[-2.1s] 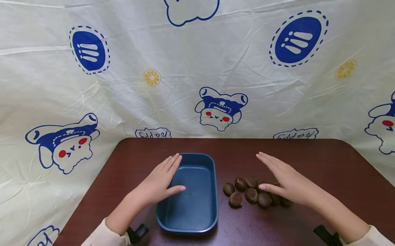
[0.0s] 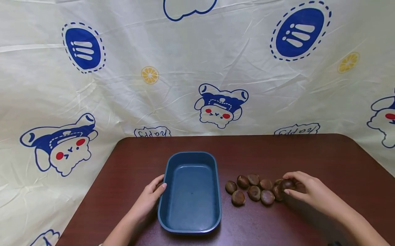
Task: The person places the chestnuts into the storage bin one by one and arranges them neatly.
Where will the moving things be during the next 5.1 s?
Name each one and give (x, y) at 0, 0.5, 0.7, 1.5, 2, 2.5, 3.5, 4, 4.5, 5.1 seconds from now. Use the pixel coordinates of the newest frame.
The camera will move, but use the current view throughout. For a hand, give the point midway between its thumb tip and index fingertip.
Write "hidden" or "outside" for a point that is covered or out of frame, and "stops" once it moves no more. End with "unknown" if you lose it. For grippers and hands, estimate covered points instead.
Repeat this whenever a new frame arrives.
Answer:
brown chestnut: (287, 185) (229, 179) (204, 185) (178, 220) (175, 220) stops
brown chestnut: (278, 193) (278, 193) (278, 193) (278, 193) (278, 193) (278, 193) (278, 193) (277, 193) (278, 189) (248, 173)
right hand: (289, 184) (232, 179) (208, 188) (180, 219) (180, 220) (185, 201) (275, 184) (278, 191) (278, 187) (251, 172)

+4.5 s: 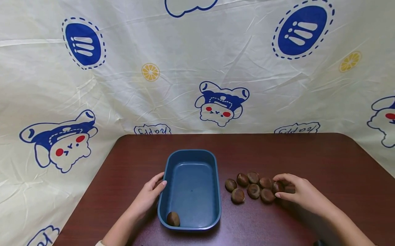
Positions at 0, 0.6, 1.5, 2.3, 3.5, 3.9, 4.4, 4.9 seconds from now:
brown chestnut: (278, 187) (248, 172) (180, 189) (177, 197) (174, 203) stops
right hand: (278, 185) (252, 170) (183, 190) (181, 198) (207, 171) (244, 168) (266, 183) (269, 193)

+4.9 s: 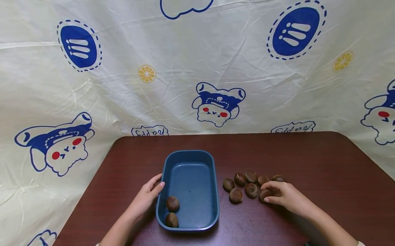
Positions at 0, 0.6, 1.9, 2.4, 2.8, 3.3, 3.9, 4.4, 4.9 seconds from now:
brown chestnut: (265, 195) (264, 183) (196, 176) (177, 183) (174, 187) stops
right hand: (266, 192) (266, 181) (201, 173) (183, 181) (180, 184) (182, 188) (182, 186) (186, 177) (214, 165)

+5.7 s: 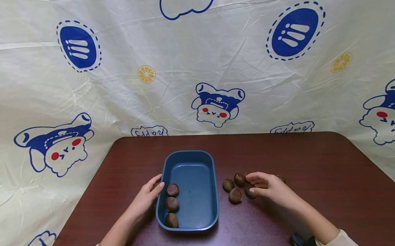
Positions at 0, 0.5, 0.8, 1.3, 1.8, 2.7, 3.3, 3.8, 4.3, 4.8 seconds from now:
brown chestnut: (250, 191) (250, 192) (250, 192) (246, 180) (215, 161) (176, 170) (177, 176) (176, 180) stops
right hand: (253, 183) (253, 188) (253, 190) (248, 178) (218, 161) (181, 169) (181, 177) (182, 178) (181, 169) (192, 158)

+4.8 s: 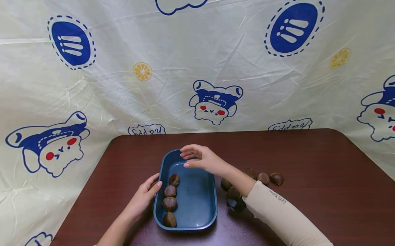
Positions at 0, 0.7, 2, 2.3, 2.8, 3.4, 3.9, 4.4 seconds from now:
brown chestnut: (233, 193) (233, 193) (233, 194) (229, 184) (217, 172) (193, 161) (179, 162) (177, 167)
right hand: (190, 157) (228, 167) (237, 191) (234, 182) (223, 169) (199, 159) (186, 160) (184, 164)

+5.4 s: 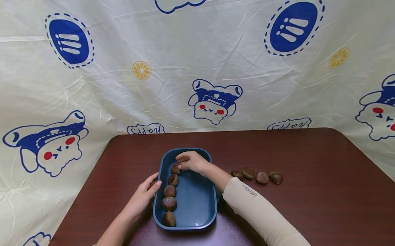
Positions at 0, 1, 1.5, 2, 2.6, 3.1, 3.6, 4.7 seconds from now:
brown chestnut: (276, 178) (276, 178) (276, 178) (276, 178) (275, 176) (274, 173) (263, 164) (187, 194)
right hand: (185, 161) (209, 150) (245, 156) (275, 163) (278, 174) (277, 170) (267, 162) (192, 193)

